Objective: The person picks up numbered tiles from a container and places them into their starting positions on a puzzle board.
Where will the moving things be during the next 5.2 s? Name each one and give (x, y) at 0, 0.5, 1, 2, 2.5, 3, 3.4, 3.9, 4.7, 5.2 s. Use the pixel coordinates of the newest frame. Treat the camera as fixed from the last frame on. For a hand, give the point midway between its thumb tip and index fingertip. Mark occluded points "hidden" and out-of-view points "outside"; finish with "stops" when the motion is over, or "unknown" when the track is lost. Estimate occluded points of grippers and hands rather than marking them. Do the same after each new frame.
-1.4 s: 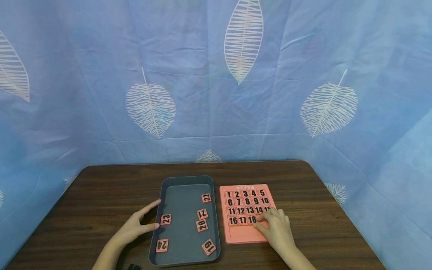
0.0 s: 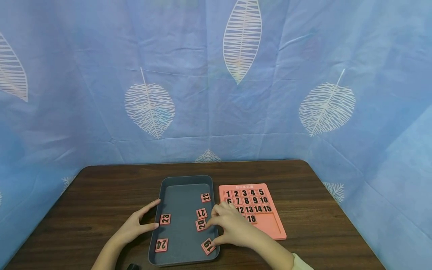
pink number 19 tile: (208, 246) (208, 246) (208, 245) (206, 232) (220, 222) (243, 216) (259, 216) stops
right hand: (213, 238) (211, 244) (213, 248) (213, 236) (226, 227) (249, 220) (264, 220) (270, 223) (269, 220) (257, 209)

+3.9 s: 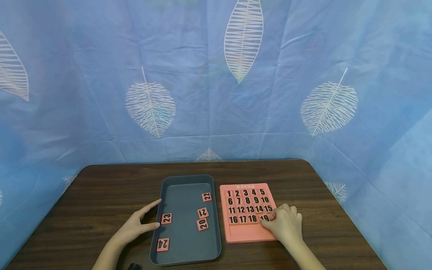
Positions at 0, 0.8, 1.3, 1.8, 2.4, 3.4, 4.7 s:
right hand: (271, 223) (270, 220) (258, 209) (224, 216) (207, 224) (209, 228) (215, 220)

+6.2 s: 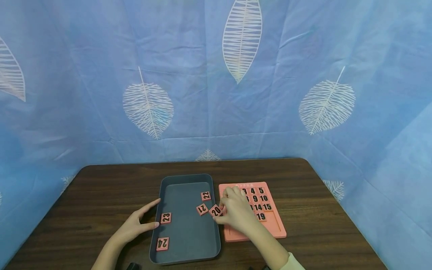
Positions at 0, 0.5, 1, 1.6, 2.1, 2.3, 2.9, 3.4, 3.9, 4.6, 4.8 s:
pink number 20 tile: (216, 211) (244, 210) (264, 214) (271, 216) (270, 217) (270, 217) (269, 215) (269, 215) hidden hidden hidden
right hand: (223, 217) (250, 216) (270, 218) (277, 220) (277, 222) (274, 219) (274, 220) (276, 220) (263, 209) (219, 199) (210, 200)

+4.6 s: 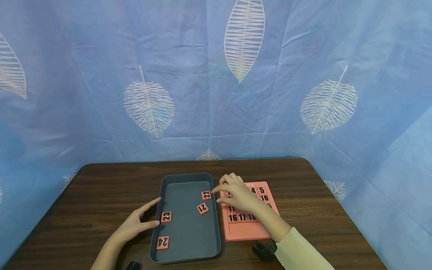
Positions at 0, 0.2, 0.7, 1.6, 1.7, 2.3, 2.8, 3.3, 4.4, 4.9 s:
pink number 21 tile: (203, 208) (203, 208) (203, 208) (201, 212) (200, 212) (204, 206) (215, 205) (230, 214) (236, 229) (235, 228)
right hand: (219, 198) (211, 199) (205, 205) (205, 211) (205, 211) (211, 209) (222, 210) (236, 220) (243, 235) (243, 234)

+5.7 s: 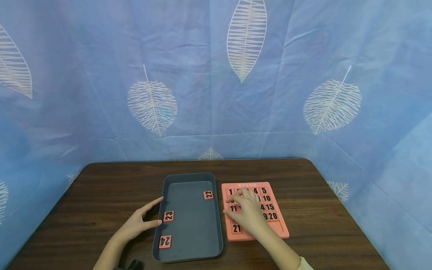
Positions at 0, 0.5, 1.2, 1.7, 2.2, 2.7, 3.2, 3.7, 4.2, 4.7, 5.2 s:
pink number 22 tile: (208, 194) (208, 194) (208, 195) (208, 193) (208, 190) (213, 193) (223, 202) (239, 215) (248, 222) (249, 230) (247, 227)
right hand: (230, 207) (216, 193) (212, 197) (212, 195) (213, 193) (217, 196) (227, 206) (244, 219) (253, 229) (254, 234) (252, 233)

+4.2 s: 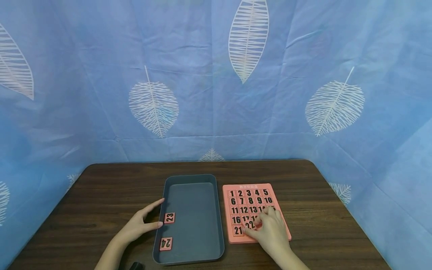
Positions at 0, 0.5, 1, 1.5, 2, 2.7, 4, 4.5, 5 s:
pink number 23 tile: (169, 218) (169, 218) (169, 218) (169, 218) (169, 218) (169, 218) (176, 210) (189, 212) (212, 216)
right hand: (254, 231) (256, 237) (254, 235) (252, 228) (210, 219) (181, 219) (183, 212) (196, 215) (217, 222)

